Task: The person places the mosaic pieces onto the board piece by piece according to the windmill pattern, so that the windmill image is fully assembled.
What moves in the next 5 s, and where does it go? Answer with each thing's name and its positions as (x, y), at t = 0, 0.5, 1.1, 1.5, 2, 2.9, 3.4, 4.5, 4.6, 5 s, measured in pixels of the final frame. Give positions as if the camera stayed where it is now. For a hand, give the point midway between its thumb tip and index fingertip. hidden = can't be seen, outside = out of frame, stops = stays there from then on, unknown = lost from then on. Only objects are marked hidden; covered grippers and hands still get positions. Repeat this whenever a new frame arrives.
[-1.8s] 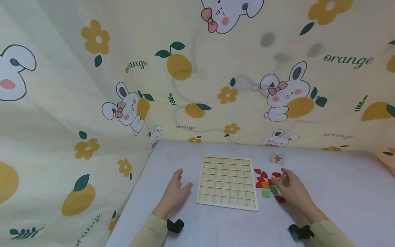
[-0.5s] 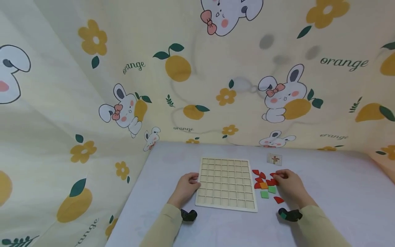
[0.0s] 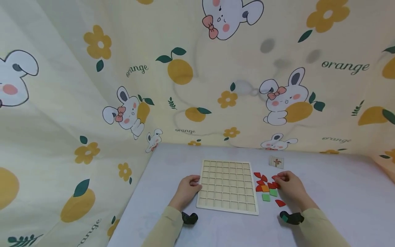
red quarter-circle mosaic piece: (275, 178) (275, 177) (276, 177) (275, 177) (276, 177) (245, 170) (231, 169) (226, 170) stops
right hand: (280, 178) (280, 178) (280, 177) (281, 176) (281, 176) (249, 168) (235, 166) (230, 168) (231, 167) (244, 166)

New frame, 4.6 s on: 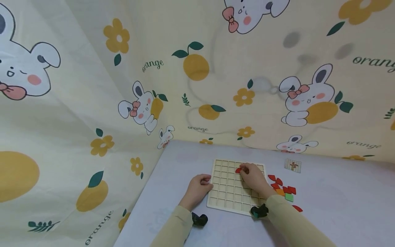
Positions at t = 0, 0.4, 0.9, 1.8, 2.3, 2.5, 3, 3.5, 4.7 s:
red quarter-circle mosaic piece: (292, 190) (292, 190) (292, 190) (292, 190) (291, 190) (292, 189) (292, 187) (295, 188) (273, 177)
right hand: (244, 168) (258, 168) (280, 175) (293, 182) (297, 188) (296, 189) (296, 189) (299, 190) (277, 178)

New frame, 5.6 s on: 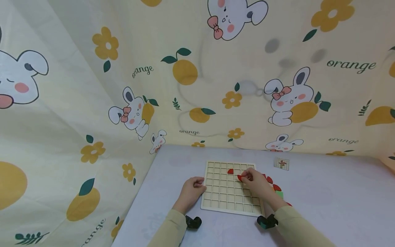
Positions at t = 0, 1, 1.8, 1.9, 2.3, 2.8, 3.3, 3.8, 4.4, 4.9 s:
red quarter-circle mosaic piece: (241, 178) (231, 176) stops
right hand: (245, 177) (236, 175) (235, 177) (235, 177) (235, 177) (248, 176) (263, 178) (270, 183) (271, 187) (274, 186)

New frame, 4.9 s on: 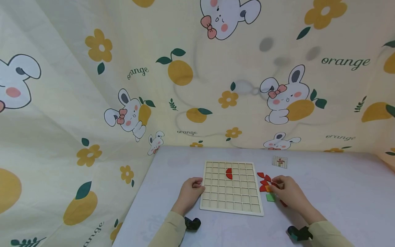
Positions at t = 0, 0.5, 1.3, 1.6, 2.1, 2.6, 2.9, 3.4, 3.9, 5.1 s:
red quarter-circle mosaic piece: (274, 185) (274, 184) (274, 183) (274, 183) (274, 183) (277, 183) (278, 182) (275, 180) (268, 175) (237, 172)
right hand: (273, 185) (277, 187) (278, 187) (278, 186) (278, 187) (280, 186) (281, 186) (277, 183) (270, 177) (241, 171)

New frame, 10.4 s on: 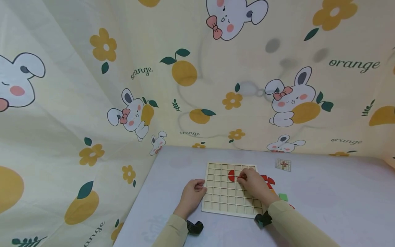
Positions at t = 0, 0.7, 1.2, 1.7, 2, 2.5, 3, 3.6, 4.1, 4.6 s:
right hand: (241, 179) (242, 180) (242, 180) (242, 180) (248, 175) (274, 178) (272, 180) (274, 183) (276, 183) (276, 178)

